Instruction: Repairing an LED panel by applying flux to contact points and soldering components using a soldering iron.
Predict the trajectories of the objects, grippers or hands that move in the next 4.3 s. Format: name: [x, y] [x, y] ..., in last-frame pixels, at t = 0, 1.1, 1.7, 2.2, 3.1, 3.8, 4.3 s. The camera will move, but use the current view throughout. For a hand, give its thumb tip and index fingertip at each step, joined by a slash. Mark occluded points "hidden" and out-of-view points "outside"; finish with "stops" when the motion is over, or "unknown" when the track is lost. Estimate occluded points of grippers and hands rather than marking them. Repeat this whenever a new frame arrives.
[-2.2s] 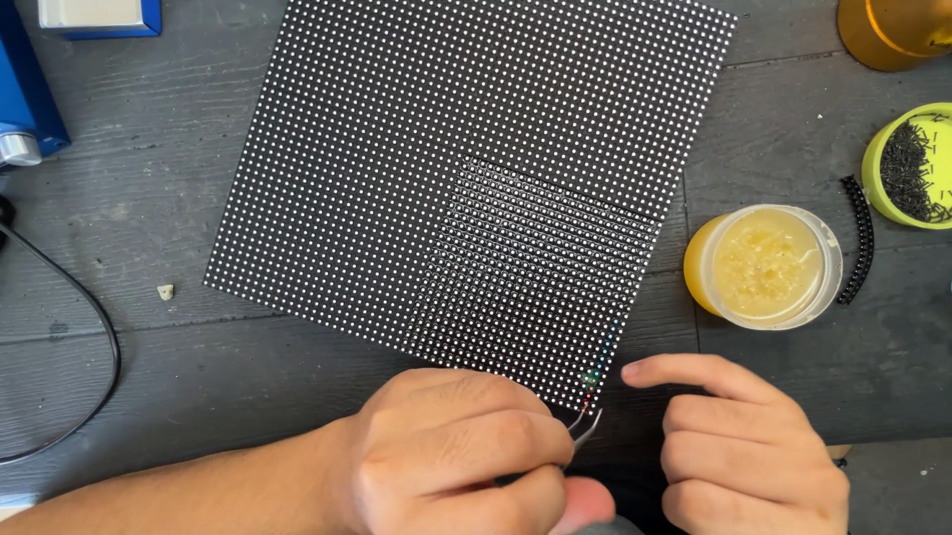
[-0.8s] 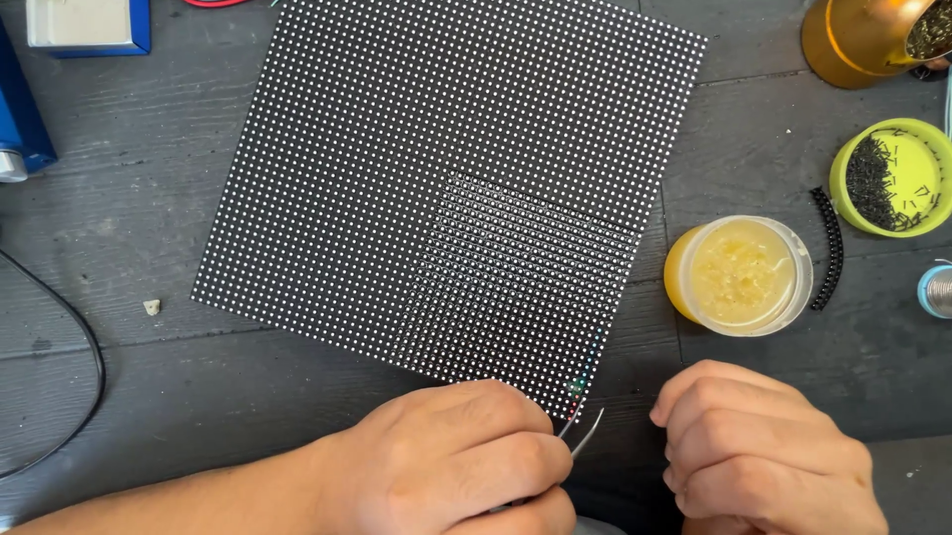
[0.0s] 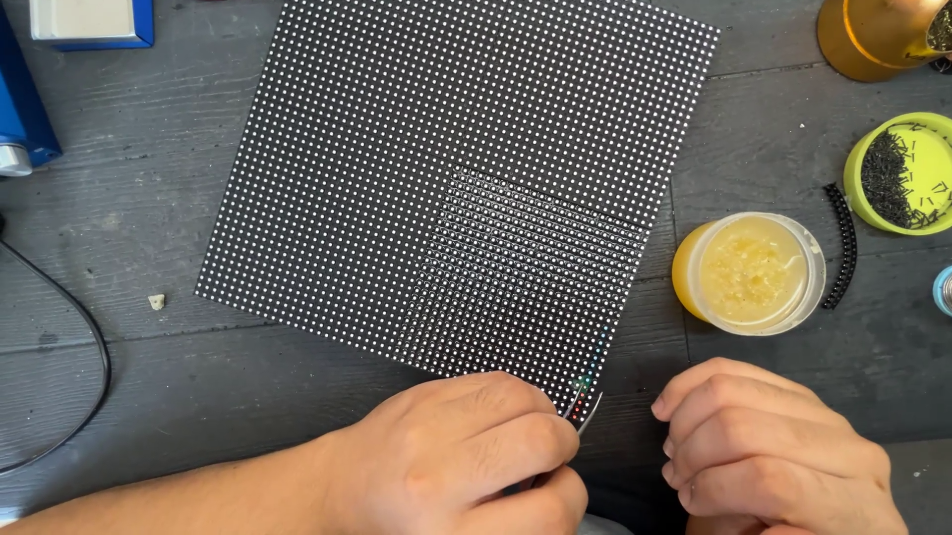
silver curved tweezers: [580, 419] [498, 438] [546, 471] [601, 456] [628, 462] stops
left hand: [580, 466]/[560, 482] [540, 431]/[580, 435] [572, 452]/[590, 486] [576, 459]/[592, 494] [581, 494]/[587, 523] [579, 527]/[577, 529] [578, 520]/[586, 528]
right hand: [703, 503]/[686, 511] outside/[798, 520] outside/[773, 528] outside/[771, 529] outside/[765, 516] outside/[772, 515] outside/[776, 515]

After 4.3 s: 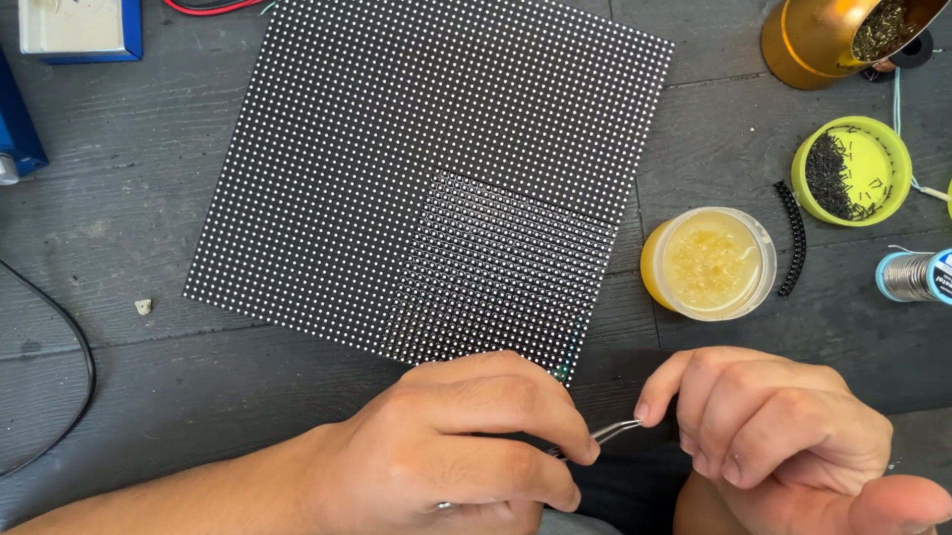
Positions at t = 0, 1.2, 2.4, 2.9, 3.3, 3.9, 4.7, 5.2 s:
silver curved tweezers: [598, 437] [603, 440] [597, 443] [585, 414] [447, 451] outside hidden hidden
left hand: [558, 488]/[566, 499] [552, 501]/[570, 504] [546, 509]/[564, 507] [535, 502]/[564, 488] [556, 429]/[586, 392] [600, 523]/[603, 480] [591, 452]/[552, 472] [567, 452]/[573, 436]
right hand: [944, 516]/[738, 485] [951, 510]/[751, 484] [895, 504]/[728, 456] [683, 414]/[684, 405] [921, 319]/[857, 402] outside unknown

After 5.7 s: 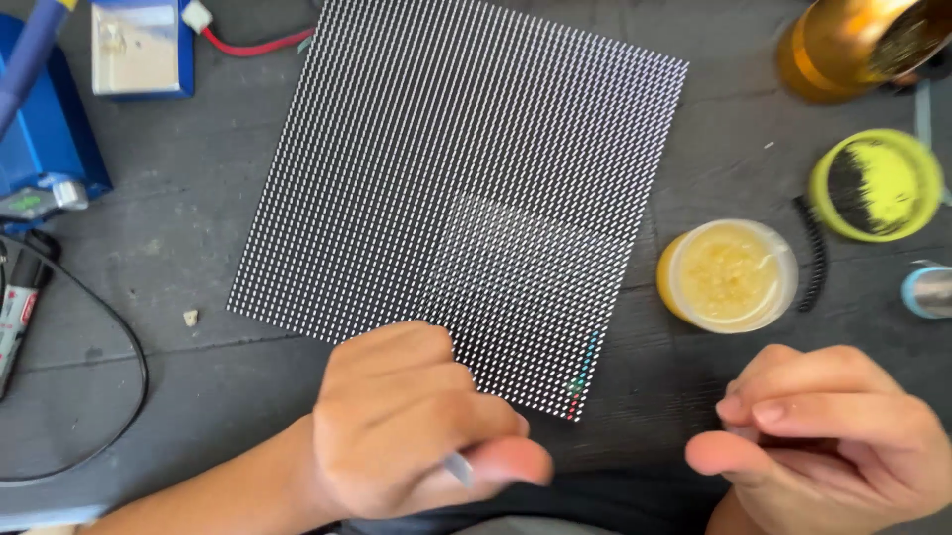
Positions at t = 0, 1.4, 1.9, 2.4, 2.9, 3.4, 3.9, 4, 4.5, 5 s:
silver curved tweezers: [460, 468] [426, 165] [409, 181] stops
light blue solder wire spool: [931, 293] outside [661, 478] [616, 485] [688, 429] [688, 441] [688, 448] [686, 448] [676, 441] [673, 432]
left hand: [545, 478]/[512, 434] [427, 214]/[421, 207] outside/[661, 470] [555, 526]/[535, 481] outside/[94, 308] [24, 228]/[36, 260] [45, 217]/[48, 250] [45, 218]/[48, 253] [45, 221]/[46, 254] [41, 229]/[48, 259]
right hand: [692, 448]/[765, 414] outside [627, 530]/[670, 461] [582, 479]/[613, 451] [656, 454]/[707, 425] [664, 479]/[711, 449] [659, 478]/[702, 452] [656, 478]/[700, 453] [648, 465]/[692, 440] [642, 456]/[688, 432]

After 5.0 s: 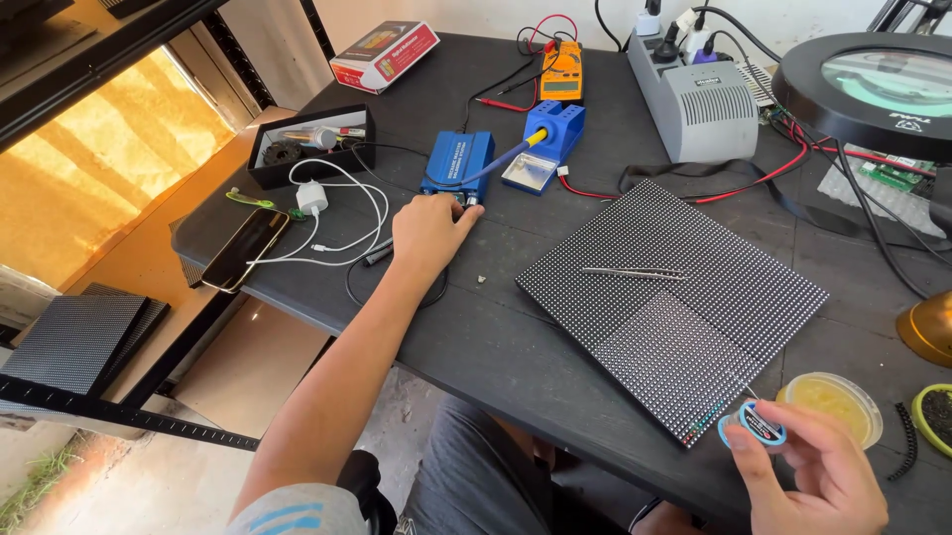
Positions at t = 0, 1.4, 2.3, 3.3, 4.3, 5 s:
light blue solder wire spool: [754, 427] [752, 426] [754, 425] outside hidden outside
blue and yellow soldering iron: [507, 155] [507, 155] [507, 155] [292, 159] [622, 253] [620, 302]
golden soldering tip cleaner pot: [928, 330] [928, 330] [928, 330] [928, 330] [928, 330] outside
left hand: [479, 209]/[459, 222] [478, 205]/[460, 222] [499, 167]/[501, 174] [329, 171]/[329, 160] [667, 218]/[678, 217] [692, 290]/[678, 264]
right hand: [733, 416]/[766, 406] [729, 418]/[762, 406] [734, 415]/[763, 401] outside outside [900, 510]/outside

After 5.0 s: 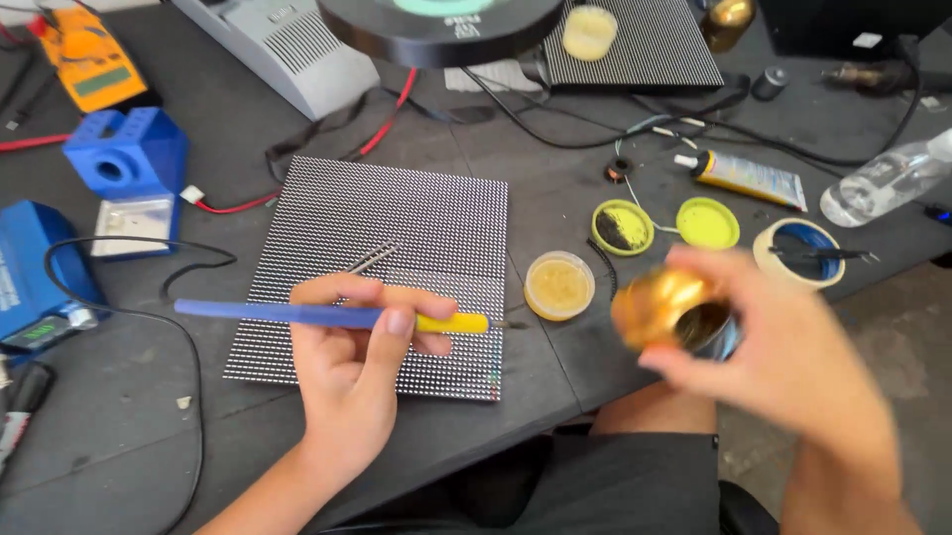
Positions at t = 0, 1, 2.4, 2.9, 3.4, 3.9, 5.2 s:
light blue solder wire spool: [720, 342] [644, 397] [643, 396] [641, 396] [641, 398] [641, 400] hidden
blue and yellow soldering iron: [357, 318] [508, 456] [515, 449] [509, 428] [521, 431] [511, 413] [318, 329]
golden soldering tip cleaner pot: [668, 311] [588, 374] [591, 375] [592, 375] [592, 374] [590, 375] [550, 162]
left hand: [400, 315]/[367, 297] [562, 430]/[561, 432] [571, 418]/[575, 418] [564, 403]/[558, 410] [563, 411]/[578, 403] [556, 401]/[571, 395] [348, 314]/[339, 312]
right hand: [643, 354]/[660, 254] [585, 400]/[602, 324] [588, 401]/[604, 326] [583, 405]/[605, 326] [585, 405]/[603, 327] [584, 408]/[602, 329] [756, 458]/[751, 454]

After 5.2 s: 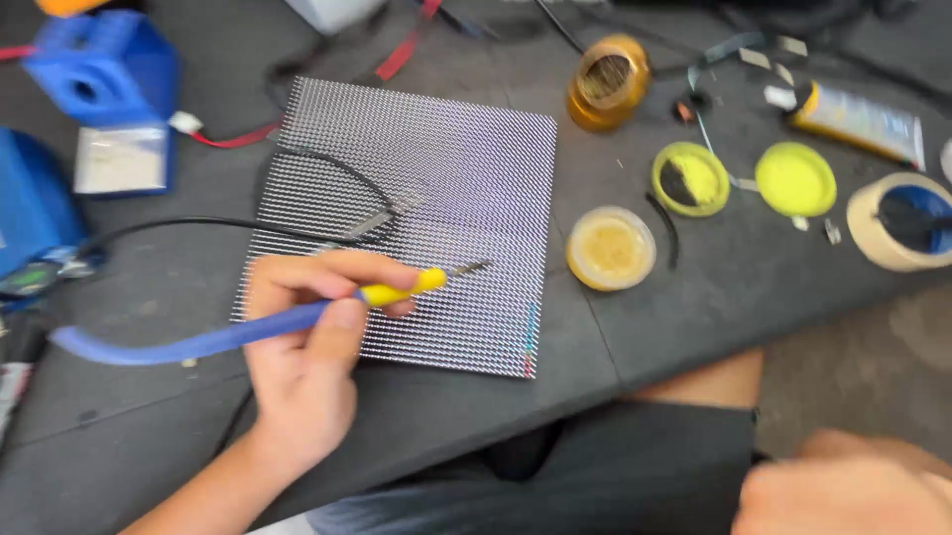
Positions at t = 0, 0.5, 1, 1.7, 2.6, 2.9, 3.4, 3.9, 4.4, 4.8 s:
light blue solder wire spool: hidden hidden hidden [611, 350] [607, 355] [598, 366] [592, 334] [591, 348] stops
blue and yellow soldering iron: [312, 315] [336, 310] [342, 346] [331, 290] [318, 292] [312, 296] [310, 306] [291, 316] [279, 349] [241, 372]
small black copper wire spool: [690, 106] [690, 106] [690, 106] [690, 106] [690, 106] [690, 106] [690, 106] [690, 106] [715, 101] [557, 225]
left hand: [348, 301]/[338, 295] [362, 303]/[350, 296] [374, 334]/[364, 324] [355, 286]/[358, 284] [342, 293]/[325, 281] [343, 296]/[328, 282] [329, 304]/[319, 282] [325, 311]/[315, 290] [312, 342]/[330, 334] [299, 363]/[311, 333]

